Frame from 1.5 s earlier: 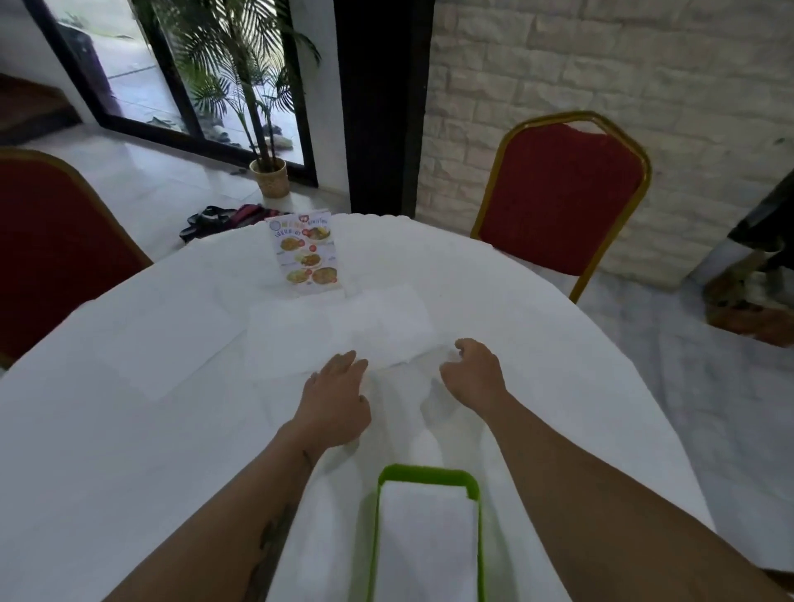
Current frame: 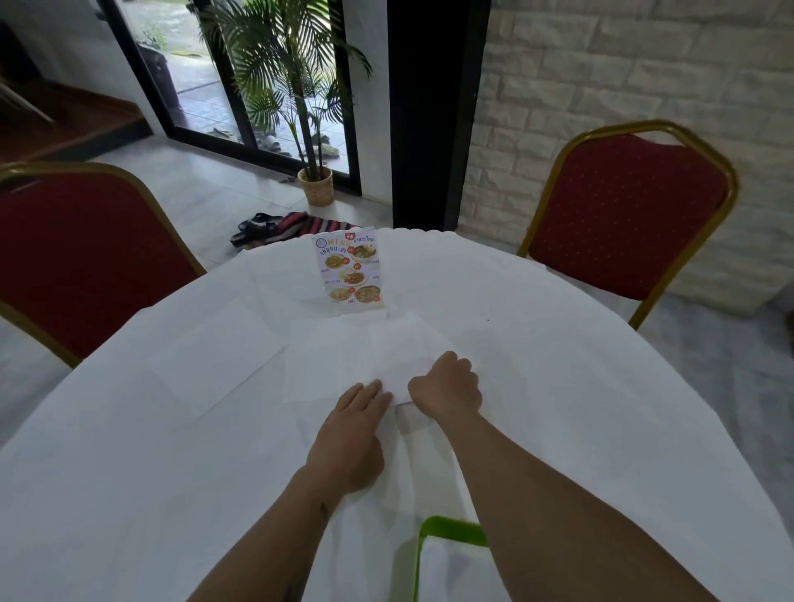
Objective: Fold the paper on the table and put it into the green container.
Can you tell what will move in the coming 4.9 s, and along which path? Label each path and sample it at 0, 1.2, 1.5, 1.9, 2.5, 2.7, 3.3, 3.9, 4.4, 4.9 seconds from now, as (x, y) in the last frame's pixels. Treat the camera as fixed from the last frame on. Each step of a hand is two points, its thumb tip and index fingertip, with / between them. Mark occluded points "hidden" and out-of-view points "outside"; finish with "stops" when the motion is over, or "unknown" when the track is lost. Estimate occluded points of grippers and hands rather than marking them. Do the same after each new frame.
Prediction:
white paper napkin: (413, 356) (450, 371) (464, 453) (470, 577) (473, 552) (476, 549) outside stops
white paper napkin: hidden (416, 357) (416, 357) (416, 357) (416, 357) (416, 357) (416, 357) (411, 353) (383, 376) (322, 470)
left hand: (368, 420)/(387, 378) (359, 473)/(382, 422) (351, 573)/(382, 503) outside outside outside (350, 451)/(351, 397) (350, 461)/(342, 406) (351, 425)/(359, 415) (318, 487)/(331, 463)
right hand: (420, 382)/(436, 375) (496, 430)/(470, 391) outside/(492, 524) outside outside outside (453, 429)/(454, 389) (440, 404)/(437, 378) (403, 392)/(399, 400) (358, 508)/(355, 526)

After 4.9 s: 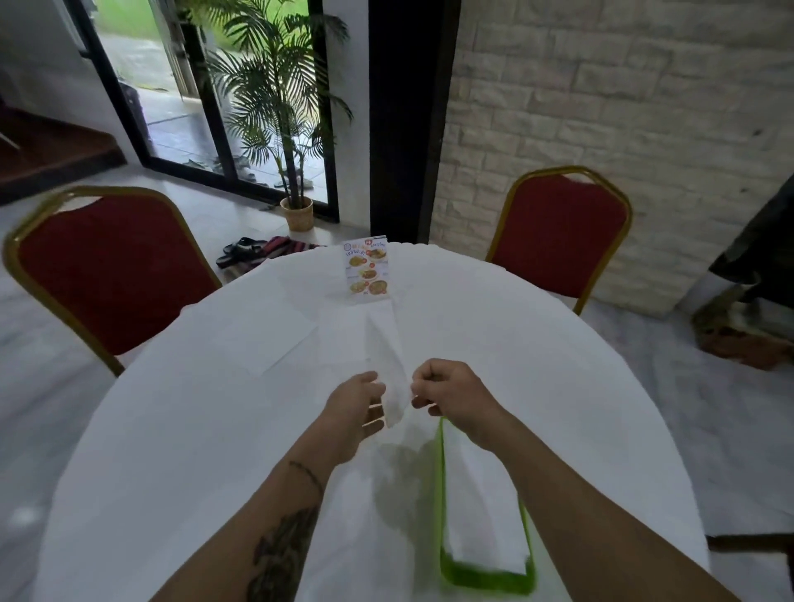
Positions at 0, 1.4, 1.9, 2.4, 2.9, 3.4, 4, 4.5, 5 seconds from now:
white paper napkin: (388, 370) (485, 490) (481, 489) (474, 492) (486, 509) hidden hidden hidden hidden
white paper napkin: (347, 333) (347, 333) (347, 333) (347, 333) (347, 333) (347, 333) (357, 337) (354, 346) (358, 366)
left hand: (381, 389)/(384, 379) (447, 480)/(457, 462) (456, 488)/(450, 438) (450, 484)/(453, 443) (360, 373)/(352, 350) (349, 385)/(342, 355) (318, 391)/(318, 363) (323, 397)/(343, 366) (323, 402)/(328, 373)
right hand: (415, 386)/(416, 390) (516, 500)/(509, 481) (504, 495)/(511, 444) (490, 478)/(491, 450) (421, 364)/(419, 343) (389, 355)/(412, 333) (343, 365)/(348, 344) (361, 350)/(365, 356) (369, 357)/(354, 356)

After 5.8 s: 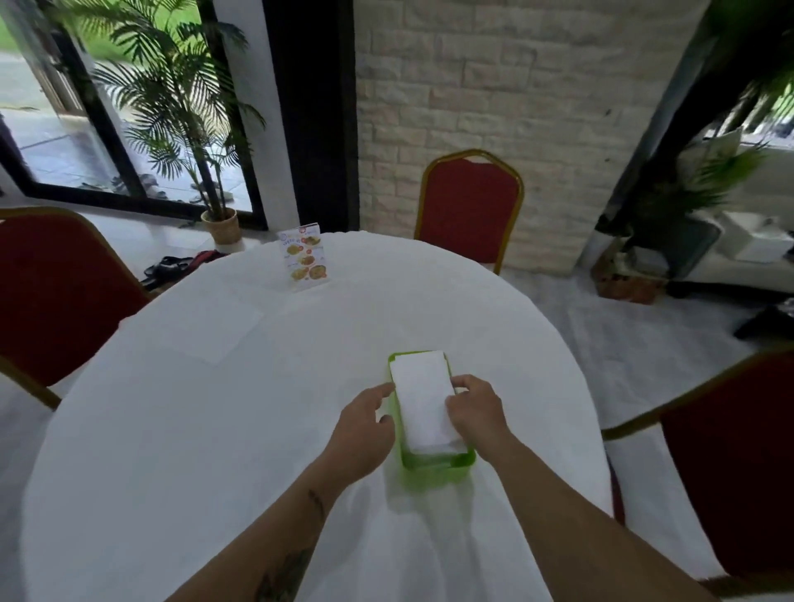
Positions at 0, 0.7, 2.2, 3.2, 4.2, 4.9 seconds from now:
white paper napkin: (213, 326) (213, 326) (247, 355) (268, 428) (271, 430) (424, 397)
left hand: (384, 415)/(393, 383) (415, 428)/(414, 406) (226, 401)/(233, 371) (202, 463)/(227, 424) (215, 457)/(240, 420) (377, 420)/(388, 381)
right hand: (453, 402)/(449, 383) (450, 416)/(441, 404) (283, 373)/(293, 353) (290, 438)/(304, 415) (283, 420)/(271, 412) (447, 400)/(448, 379)

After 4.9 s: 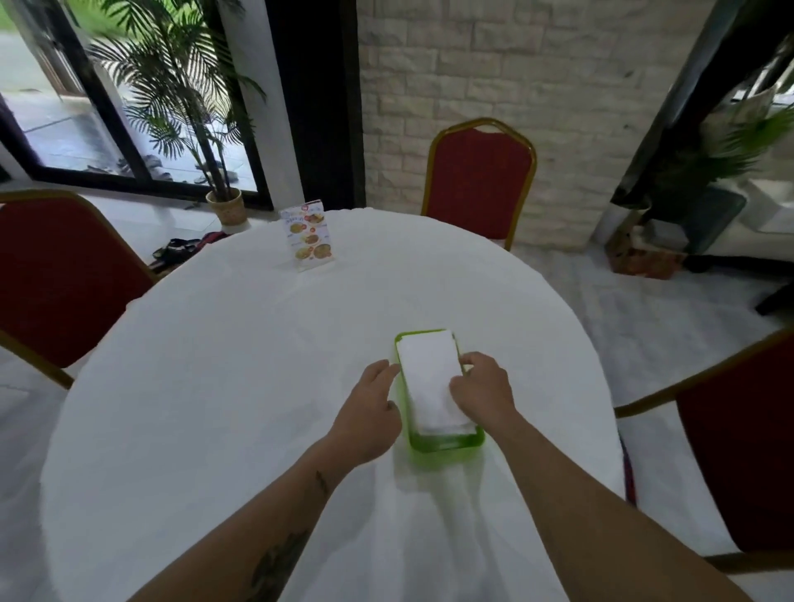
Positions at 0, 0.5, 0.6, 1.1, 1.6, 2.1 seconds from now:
white paper napkin: (433, 379) (433, 375) (432, 377) (431, 380) (434, 382) (497, 373)
green plastic container: (437, 395) (437, 395) (437, 395) (437, 395) (436, 395) (494, 386)
left hand: (385, 403)/(396, 363) (429, 406)/(419, 373) (428, 411)/(419, 378) (429, 409)/(424, 375) (415, 380)/(392, 371) (481, 379)/(475, 358)
right hand: (457, 381)/(457, 360) (447, 403)/(444, 383) (445, 407)/(445, 393) (448, 402)/(444, 375) (460, 392)/(473, 377) (526, 398)/(512, 368)

